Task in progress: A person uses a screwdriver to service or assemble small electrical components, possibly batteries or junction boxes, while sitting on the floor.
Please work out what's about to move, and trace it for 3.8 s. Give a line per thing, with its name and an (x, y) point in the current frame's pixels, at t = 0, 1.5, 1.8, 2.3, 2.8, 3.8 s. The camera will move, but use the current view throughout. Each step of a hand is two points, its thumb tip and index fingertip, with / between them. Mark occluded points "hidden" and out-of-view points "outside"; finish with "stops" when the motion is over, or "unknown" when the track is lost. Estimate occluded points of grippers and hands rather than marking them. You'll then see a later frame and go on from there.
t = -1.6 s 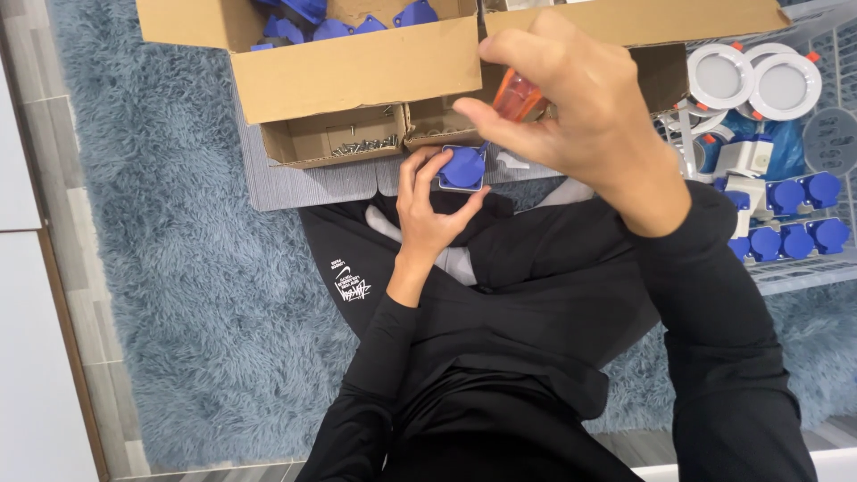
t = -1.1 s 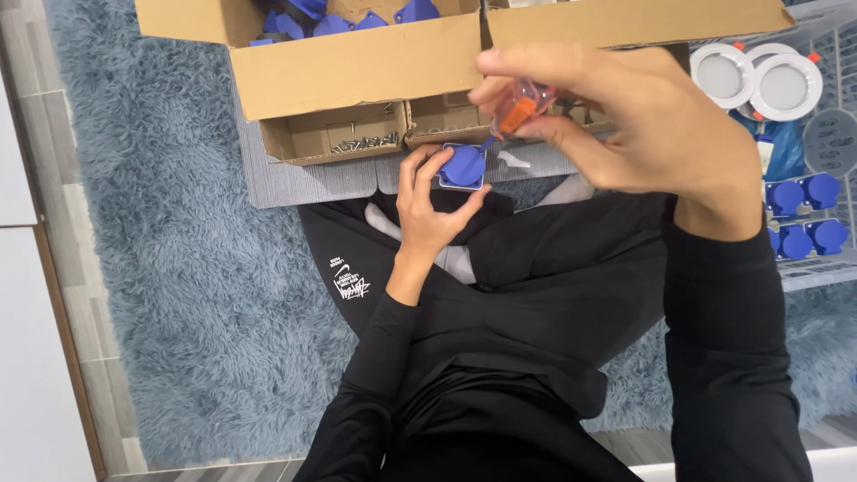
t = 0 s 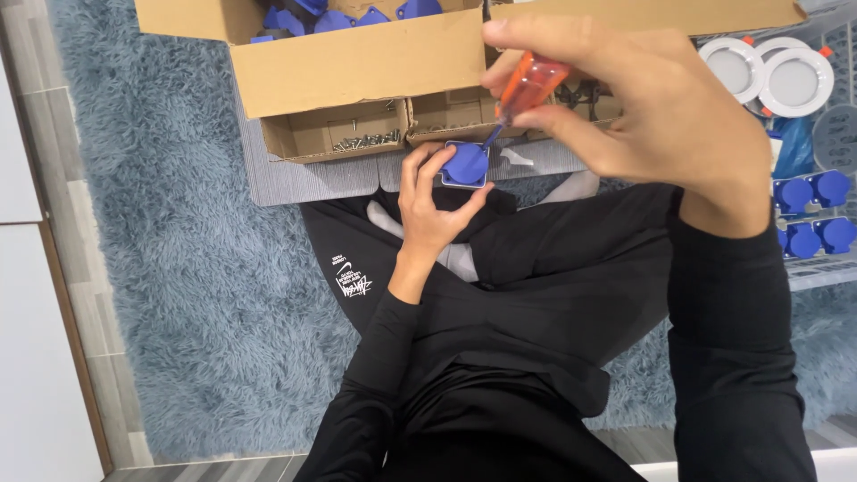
orange-handled screwdriver: (518, 99) (506, 85) (501, 91) (511, 105) (512, 93) (511, 105)
right hand: (520, 122)/(495, 26) (501, 110)/(487, 10) (483, 116)/(483, 24) (530, 122)/(493, 27) (483, 87)/(494, 12) (478, 112)/(512, 20)

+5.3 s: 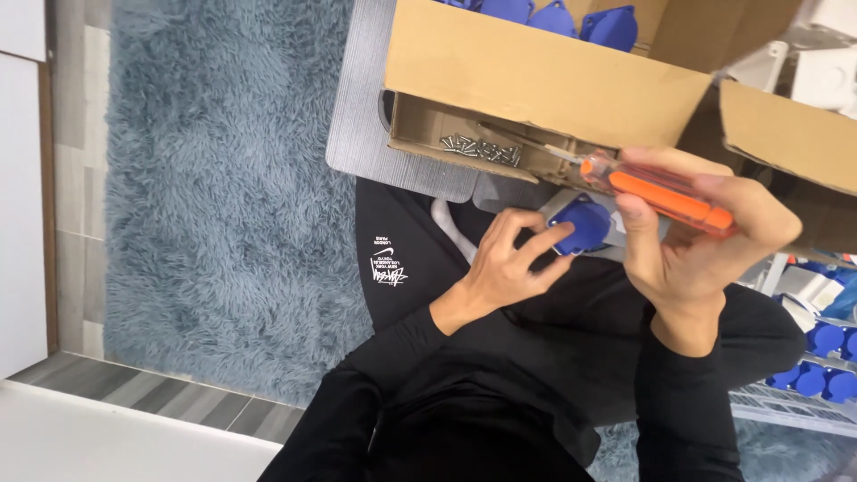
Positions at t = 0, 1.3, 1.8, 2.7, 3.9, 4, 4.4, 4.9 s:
orange-handled screwdriver: (623, 181) (792, 373) (785, 372) (843, 363) (806, 224) (792, 212) (785, 217) (825, 237)
blue-lidded electrical socket: (580, 225) (597, 227) (597, 227) (597, 227) (594, 222) stops
left hand: (565, 249)/(568, 224) (562, 286)/(565, 275) (555, 291)/(557, 283) (581, 284)/(595, 256) (597, 239)/(606, 208) (597, 238)/(603, 207) stops
right hand: (621, 182)/(716, 189) (847, 390)/outside (832, 388)/outside (814, 346)/outside (759, 215)/outside (742, 200)/outside (733, 190)/(856, 173) (772, 238)/outside

